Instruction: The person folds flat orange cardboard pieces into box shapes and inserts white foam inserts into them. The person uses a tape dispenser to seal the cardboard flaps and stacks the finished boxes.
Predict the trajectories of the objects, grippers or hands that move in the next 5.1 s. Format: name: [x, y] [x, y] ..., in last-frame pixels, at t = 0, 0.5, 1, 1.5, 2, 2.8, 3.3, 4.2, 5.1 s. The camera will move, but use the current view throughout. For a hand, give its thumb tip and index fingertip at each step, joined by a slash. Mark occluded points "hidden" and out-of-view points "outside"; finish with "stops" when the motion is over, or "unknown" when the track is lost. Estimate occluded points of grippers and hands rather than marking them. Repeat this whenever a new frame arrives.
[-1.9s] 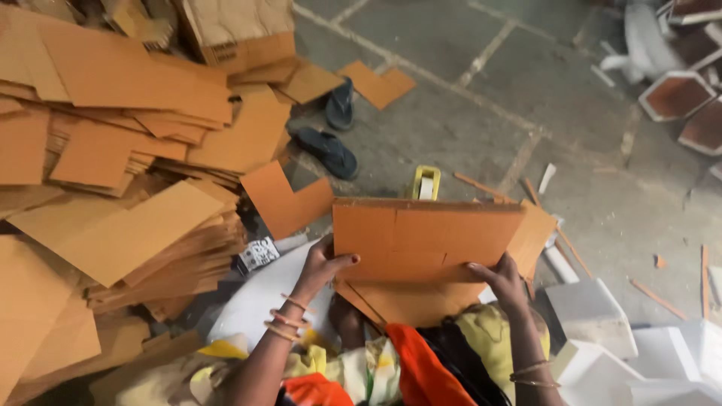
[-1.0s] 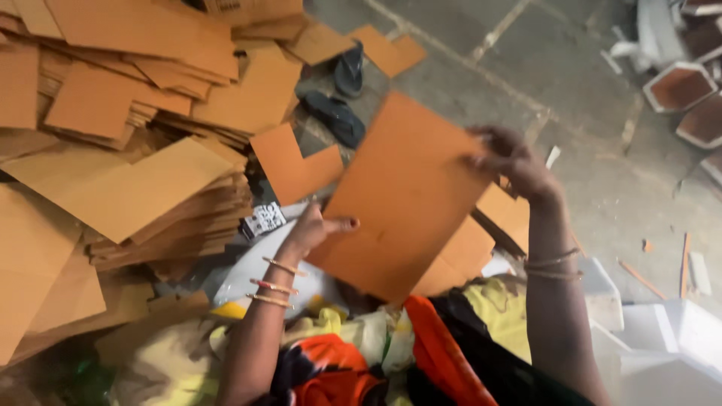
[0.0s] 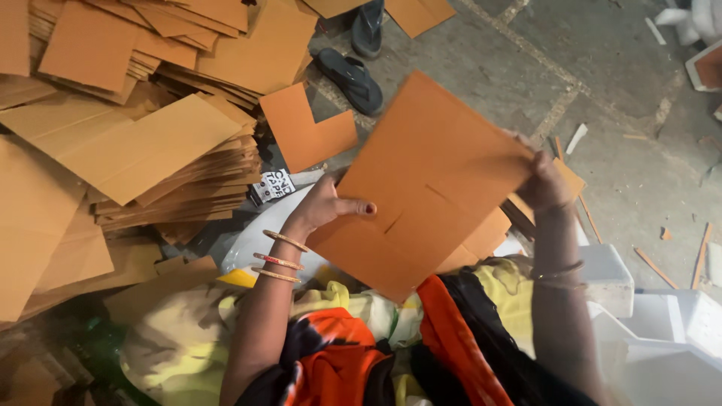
stack of orange die-cut cardboard sheets: [417, 186] [438, 211] [443, 125] [384, 152] [410, 203] [411, 219] [403, 216] [410, 215] [433, 219]
left hand: [372, 209]/[374, 178] [392, 233]/[388, 187] [298, 179]/[356, 155] [345, 169]/[340, 163] [356, 191]/[367, 184] [359, 203]/[370, 194] [365, 206]/[368, 206] [374, 215]/[344, 186] [417, 281]/[420, 283]
right hand: [536, 165]/[499, 140] [493, 186]/[480, 169] [530, 164]/[524, 153] [500, 207]/[480, 194] [453, 235]/[445, 209] [450, 251]/[439, 224] [451, 267]/[463, 251] [464, 259]/[473, 243] [500, 211]/[501, 190]

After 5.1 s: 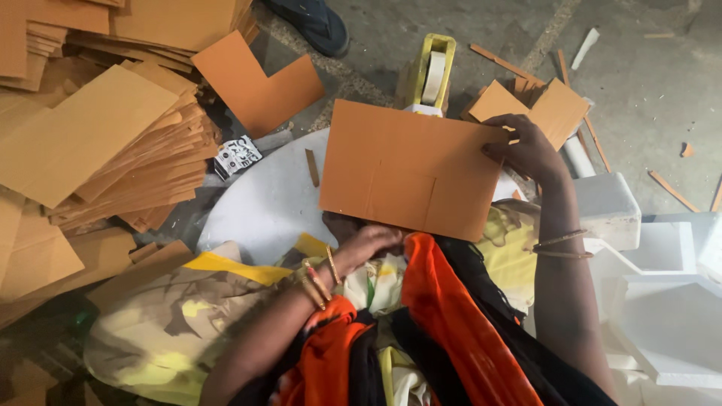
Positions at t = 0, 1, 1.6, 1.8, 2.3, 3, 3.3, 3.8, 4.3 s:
stack of orange die-cut cardboard sheets: [412, 169] [414, 179] [413, 154] stops
bundle of L-shaped orange cardboard pieces: hidden hidden [425, 191] [427, 191] [429, 196] [382, 159] [386, 169] [390, 177] [400, 164]
left hand: [402, 236]/[407, 237] [341, 205]/[324, 191] [356, 214]/[354, 202] [356, 207]/[353, 195] [350, 205]/[349, 193] [335, 185]/[335, 180] [341, 196]/[338, 177] [318, 183]/[343, 174] [312, 156]/[315, 148]
right hand: [486, 152]/[487, 126] [482, 161]/[488, 134] [503, 173]/[508, 151] [498, 183]/[499, 164] [516, 202]/[516, 184] [486, 206]/[482, 184] [484, 205]/[464, 178] [461, 223]/[446, 203] [515, 193]/[505, 164]

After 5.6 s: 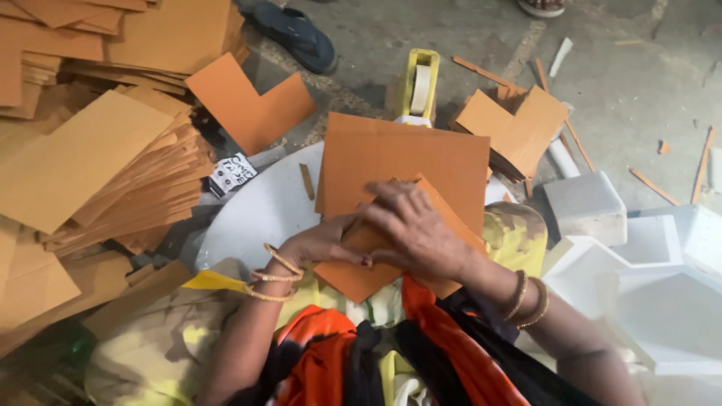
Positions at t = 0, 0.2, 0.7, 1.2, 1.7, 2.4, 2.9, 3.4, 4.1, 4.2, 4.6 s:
stack of orange die-cut cardboard sheets: [404, 164] [404, 164] [404, 164] [404, 164] [404, 164] [404, 164] [404, 164] [404, 164] [406, 186] stops
bundle of L-shaped orange cardboard pieces: [397, 242] [408, 240] [431, 198] [448, 196] [546, 75] [437, 148] [456, 158] [572, 122] [520, 133] [526, 131] [526, 131]
left hand: [362, 247]/[374, 220] [371, 267]/[387, 226] [406, 207]/[407, 166] [413, 205]/[415, 182] [528, 145]/[556, 121] [387, 198]/[390, 191] [393, 208]/[394, 198] [335, 177]/[325, 151] [321, 202]/[309, 186] [324, 203]/[311, 186] [338, 195]/[316, 168]
right hand: [372, 258]/[363, 211] [415, 248]/[448, 173] [437, 212]/[453, 172] [441, 220]/[450, 182] [532, 175]/[550, 149] [436, 212]/[427, 186] [487, 197]/[497, 161] [577, 144]/[573, 138] [532, 156]/[553, 151] [512, 169]/[522, 161] [461, 190]/[468, 180]

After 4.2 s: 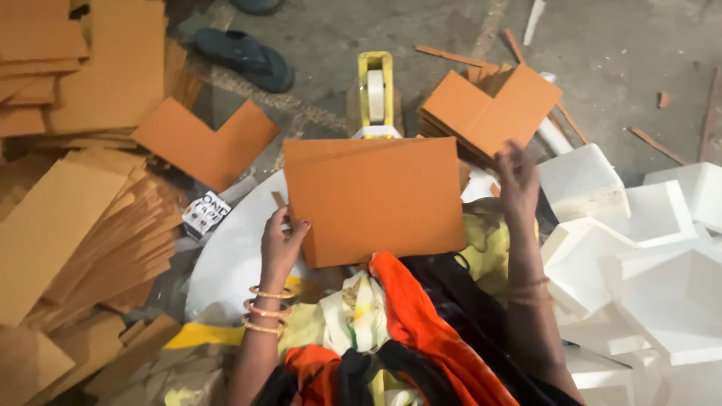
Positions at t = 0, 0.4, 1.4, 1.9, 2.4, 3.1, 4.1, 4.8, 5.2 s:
stack of orange die-cut cardboard sheets: [376, 201] [369, 204] [392, 190] [365, 234] [362, 193] [336, 205] [327, 204] [334, 215] [342, 220]
left hand: [307, 224]/[291, 207] [318, 214]/[291, 191] [326, 206]/[312, 195] [294, 220]/[296, 199] [246, 218]/[285, 190] [324, 229]/[326, 219] [335, 217]/[333, 212] [307, 221]/[323, 209] [324, 236]/[332, 205]
right hand: [494, 156]/[505, 144] [440, 190]/[447, 177] [467, 176]/[478, 162] [457, 170]/[449, 151] [465, 169]/[461, 153] [445, 183]/[435, 156] [388, 190]/[406, 176] [428, 218]/[411, 190] [416, 211]/[406, 184]

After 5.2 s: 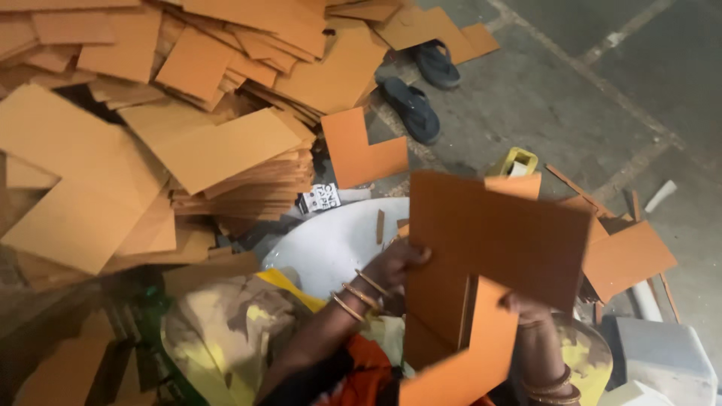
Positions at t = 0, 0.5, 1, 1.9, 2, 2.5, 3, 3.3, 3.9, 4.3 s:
stack of orange die-cut cardboard sheets: [479, 254] [442, 217] [424, 219] [443, 263] [445, 264] [445, 269] [450, 266] [462, 265] [464, 234] [470, 242]
bundle of L-shaped orange cardboard pieces: hidden [477, 303] [445, 322] [461, 322] [462, 325] [465, 328] [483, 338] [529, 338] [465, 323] [441, 317]
left hand: [421, 266]/[437, 247] [399, 227]/[413, 215] [383, 228]/[403, 220] [420, 245]/[393, 204] [420, 247]/[392, 206] [424, 252]/[400, 209] [420, 260]/[404, 218] [419, 256]/[410, 225] [415, 249]/[408, 221] [423, 249]/[418, 227]
right hand: [505, 292]/[506, 265] [496, 250]/[486, 226] [460, 256]/[438, 238] [477, 286]/[500, 264] [482, 290]/[501, 271] [498, 324]/[497, 318] [523, 337]/[525, 326] [565, 333]/[572, 322] [492, 300]/[487, 294] [468, 290]/[467, 288]

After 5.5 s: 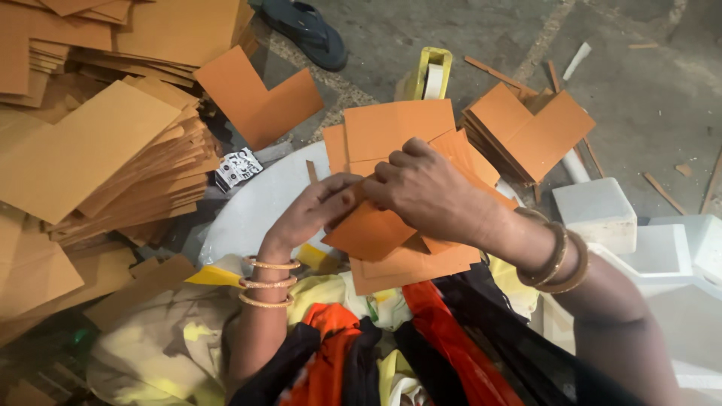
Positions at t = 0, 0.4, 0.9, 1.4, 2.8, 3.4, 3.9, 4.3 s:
stack of orange die-cut cardboard sheets: [404, 180] [404, 180] [404, 180] [404, 180] [404, 180] [404, 180] [413, 191] [399, 201]
bundle of L-shaped orange cardboard pieces: [395, 220] [409, 199] [412, 219] [562, 123] [535, 141] stops
left hand: [355, 205]/[367, 188] [362, 221]/[367, 192] [396, 232]/[383, 202] [310, 174]/[290, 150] [335, 196]/[329, 180] [340, 198]/[331, 182] [347, 212]/[328, 191] [361, 222]/[344, 197]
right hand: [388, 199]/[370, 186] [430, 177]/[455, 117] [417, 230]/[419, 194] [610, 134]/[596, 126] [546, 189]/[553, 163] [546, 188]/[551, 154] [495, 184]/[504, 162] [434, 177]/[433, 167]

